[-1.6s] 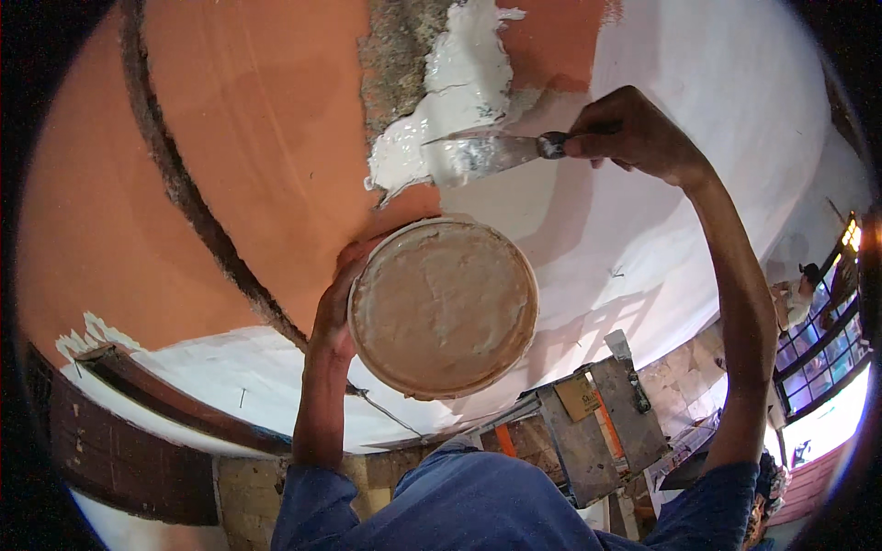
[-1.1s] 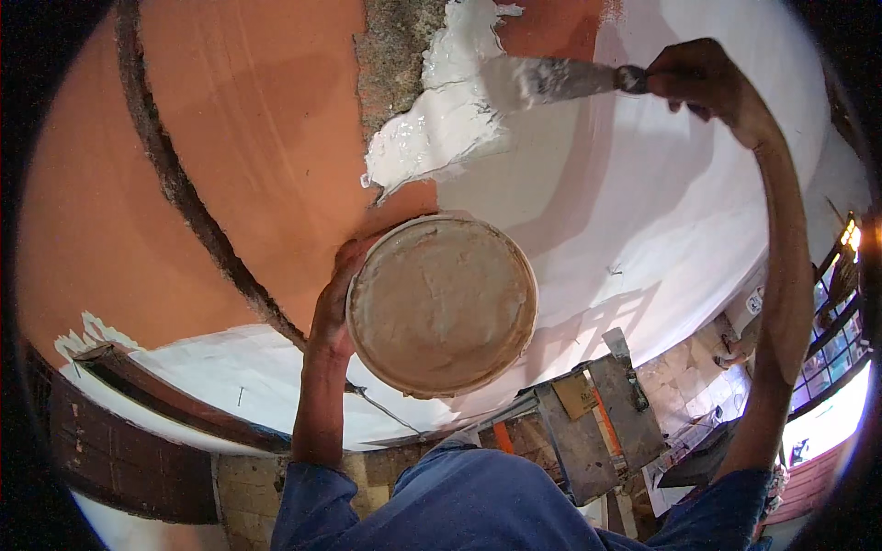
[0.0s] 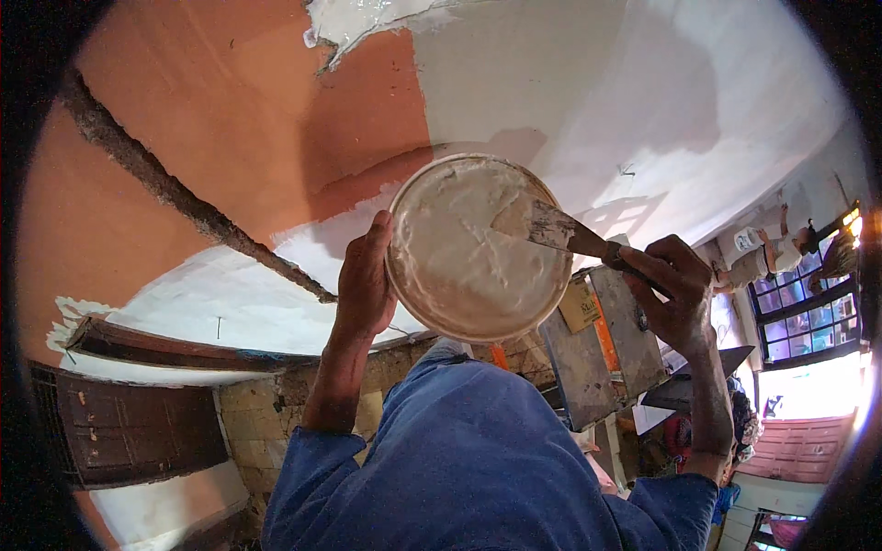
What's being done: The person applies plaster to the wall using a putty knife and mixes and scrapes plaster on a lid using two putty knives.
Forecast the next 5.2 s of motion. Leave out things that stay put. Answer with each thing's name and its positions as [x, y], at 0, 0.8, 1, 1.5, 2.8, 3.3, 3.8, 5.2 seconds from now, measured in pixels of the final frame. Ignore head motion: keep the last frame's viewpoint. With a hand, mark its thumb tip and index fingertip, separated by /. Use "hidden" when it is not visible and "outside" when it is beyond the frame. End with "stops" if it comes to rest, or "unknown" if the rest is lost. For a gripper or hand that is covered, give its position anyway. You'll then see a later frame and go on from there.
round lid with plaster: [478, 248] [493, 265] [498, 263] [513, 189] [519, 145] [515, 148] [517, 147] [501, 161]
narrow black-handled putty knife: [586, 241] [561, 231] [558, 225] [595, 132] outside outside outside outside
left hand: [377, 211]/[415, 217] [410, 215]/[436, 246] [416, 206]/[443, 238] [400, 146]/[429, 128] [375, 65]/[419, 44] [376, 66]/[420, 50] [376, 67]/[423, 46] [375, 88]/[406, 69]
right hand: [634, 274]/[624, 247] [607, 256]/[602, 231] [607, 250]/[601, 225] [644, 177]/[644, 141] [672, 7]/[658, 7] outside/[683, 8] [713, 9]/[704, 13] [701, 3]/[696, 7]

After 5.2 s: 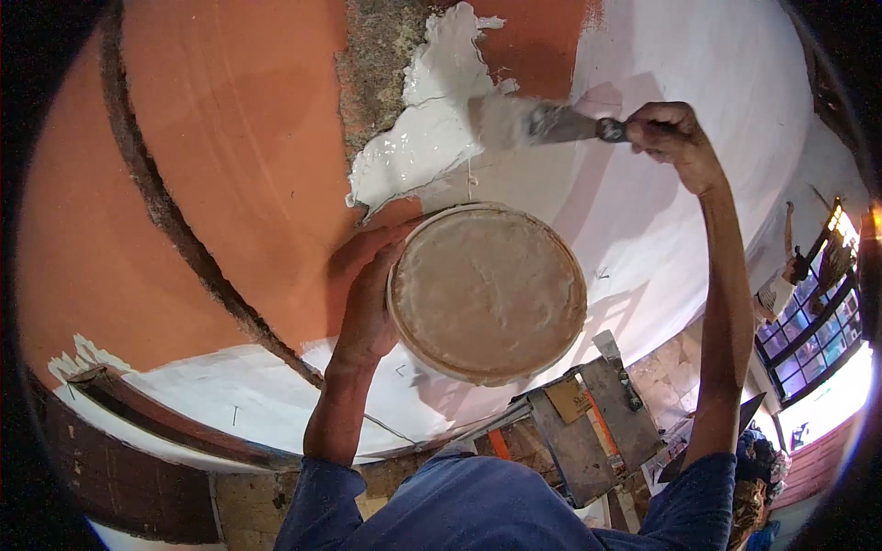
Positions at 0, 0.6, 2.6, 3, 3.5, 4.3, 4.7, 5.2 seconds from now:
round lid with plaster: [487, 293] [481, 304] [436, 338] [439, 346] [460, 366] [492, 378] [564, 398] [597, 444]
narrow black-handled putty knife: [576, 127] [617, 84] [495, 212] [538, 309] [519, 318] [547, 332] [610, 383] [650, 456]
left hand: [397, 242]/[417, 225] [396, 243]/[419, 237] [350, 303]/[377, 299] [358, 325]/[373, 315] [379, 324]/[404, 344] [421, 334]/[435, 339] [518, 357]/[531, 370] [581, 403]/[583, 415]
right hand: [632, 124]/[629, 127] [673, 88]/[670, 91] [571, 193]/[563, 182] [598, 321]/[585, 302] [566, 322]/[557, 304] [586, 341]/[587, 323] [639, 404]/[647, 384] [651, 485]/[663, 478]

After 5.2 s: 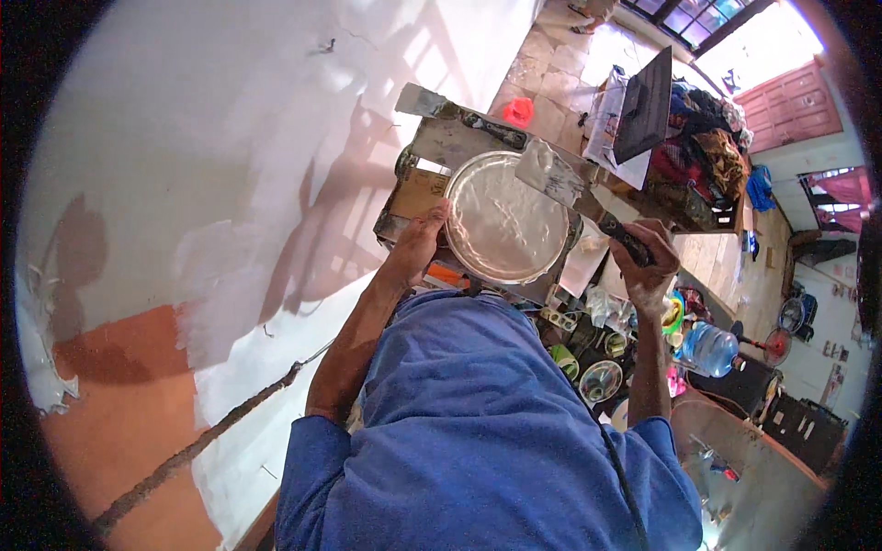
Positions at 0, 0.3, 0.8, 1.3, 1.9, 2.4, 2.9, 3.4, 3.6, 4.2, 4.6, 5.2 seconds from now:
narrow black-handled putty knife: [584, 202] [558, 232] [523, 246] [492, 249] [456, 239] [439, 218] [436, 190] [458, 199] [457, 201] [451, 200] [453, 200] [471, 221]
wide black-handled putty knife: [460, 116] [460, 116] [460, 116] [460, 116] [460, 113] [539, 114] [557, 196] [537, 199] [536, 195] [564, 201] [552, 210] [540, 207]
left hand: [441, 195]/[460, 200] [450, 189]/[451, 200] [536, 286]/[526, 301] [502, 290]/[503, 298] [450, 285]/[453, 287] [431, 254]/[439, 269] [429, 225]/[440, 227] [445, 233]/[448, 244] [447, 238]/[445, 246] [441, 236]/[443, 247] [442, 237]/[445, 234] [459, 255]/[449, 256]
right hand: [612, 240]/[623, 225] [582, 267]/[594, 251] [541, 288]/[557, 274] [546, 237]/[556, 222] [485, 132]/[491, 120] [550, 161]/[560, 150] [560, 242]/[569, 224] [543, 246]/[553, 225] [545, 242]/[555, 219] [564, 241]/[574, 220] [560, 249]/[571, 227] [550, 246]/[560, 222]

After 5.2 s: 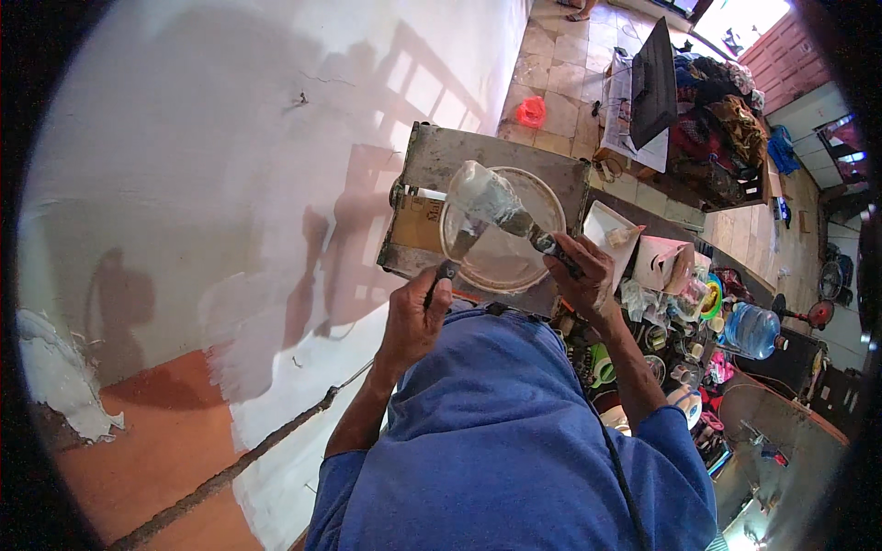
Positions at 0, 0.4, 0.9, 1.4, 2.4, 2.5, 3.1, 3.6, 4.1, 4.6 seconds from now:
narrow black-handled putty knife: [460, 245] [425, 250] [445, 255] [432, 241] [444, 248] [442, 247] [434, 245] [434, 240] [442, 222] [447, 228]
wide black-handled putty knife: [520, 223] [539, 197] [561, 197] [552, 239] [518, 235] [519, 235] [516, 232] [552, 216] [557, 220] [529, 222]
left hand: [450, 280]/[446, 280] [416, 278]/[430, 280] [425, 284]/[435, 285] [430, 281]/[419, 264] [433, 286]/[427, 264] [432, 285]/[425, 263] [424, 283]/[414, 256] [425, 276]/[417, 257] [423, 253]/[413, 236] [436, 249]/[428, 226]
right hand: [549, 257]/[555, 230] [557, 241]/[569, 218] [579, 236]/[588, 217] [572, 267]/[580, 246] [550, 262]/[556, 238] [549, 261]/[554, 237] [539, 260]/[546, 235] [568, 247]/[582, 223] [575, 251]/[587, 232] [560, 246]/[567, 221]

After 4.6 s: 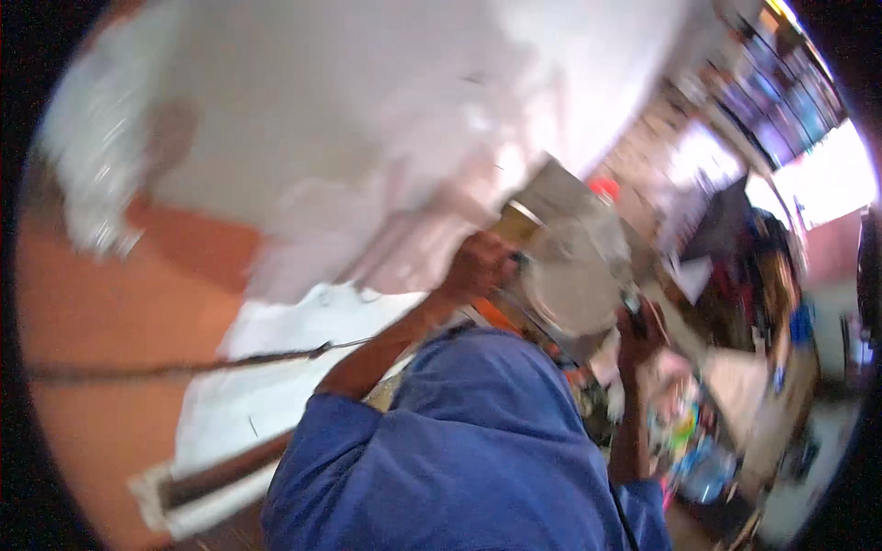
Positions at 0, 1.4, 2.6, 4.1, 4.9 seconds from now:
narrow black-handled putty knife: [531, 251] [232, 338] [234, 335] [234, 338] [513, 257]
wide black-handled putty knife: [620, 273] [182, 130] [195, 152] [283, 49] [602, 305]
left hand: [513, 264]/[515, 241] [210, 333]/[220, 320] [210, 332]/[216, 312] [207, 335]/[210, 319] [492, 276]/[487, 243]
right hand: [618, 307]/[634, 289] [206, 98]/[231, 94] [220, 114]/[236, 102] [333, 35]/[332, 26] [620, 336]/[629, 323]

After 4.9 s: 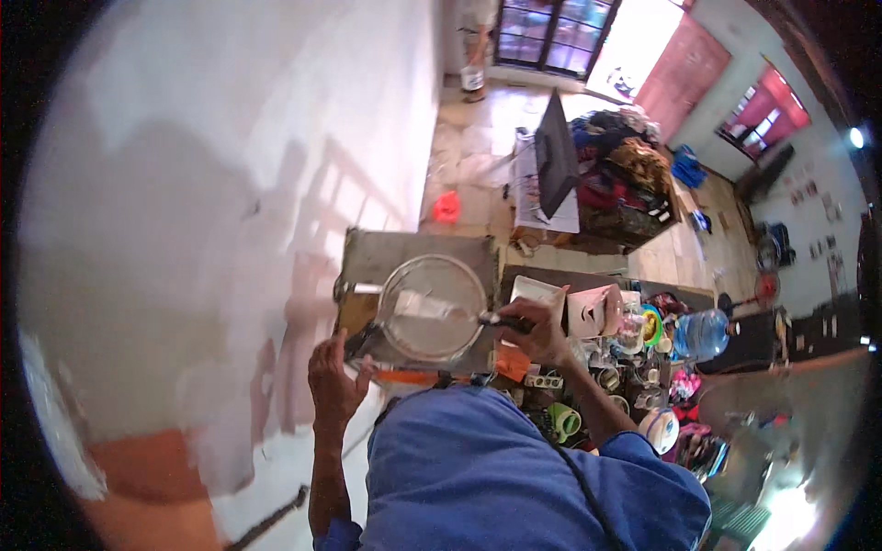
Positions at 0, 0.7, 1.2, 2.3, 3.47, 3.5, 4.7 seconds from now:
narrow black-handled putty knife: [369, 331] [374, 324] [393, 334] [408, 336] [399, 332] [399, 332] [383, 352]
wide black-handled putty knife: [466, 315] [470, 328] [467, 329] [490, 342] [478, 338] [472, 346] [469, 320]
left hand: [364, 356]/[342, 333] [373, 338]/[367, 321] [383, 358]/[375, 352] [397, 357]/[399, 377] [393, 358]/[391, 356] [394, 358]/[389, 353] [381, 381]/[369, 371]
right hand: [499, 328]/[500, 312] [496, 350]/[495, 346] [486, 352]/[485, 351] [502, 365]/[504, 368] [511, 365]/[509, 339] [505, 369]/[500, 344] [490, 343]/[486, 330]

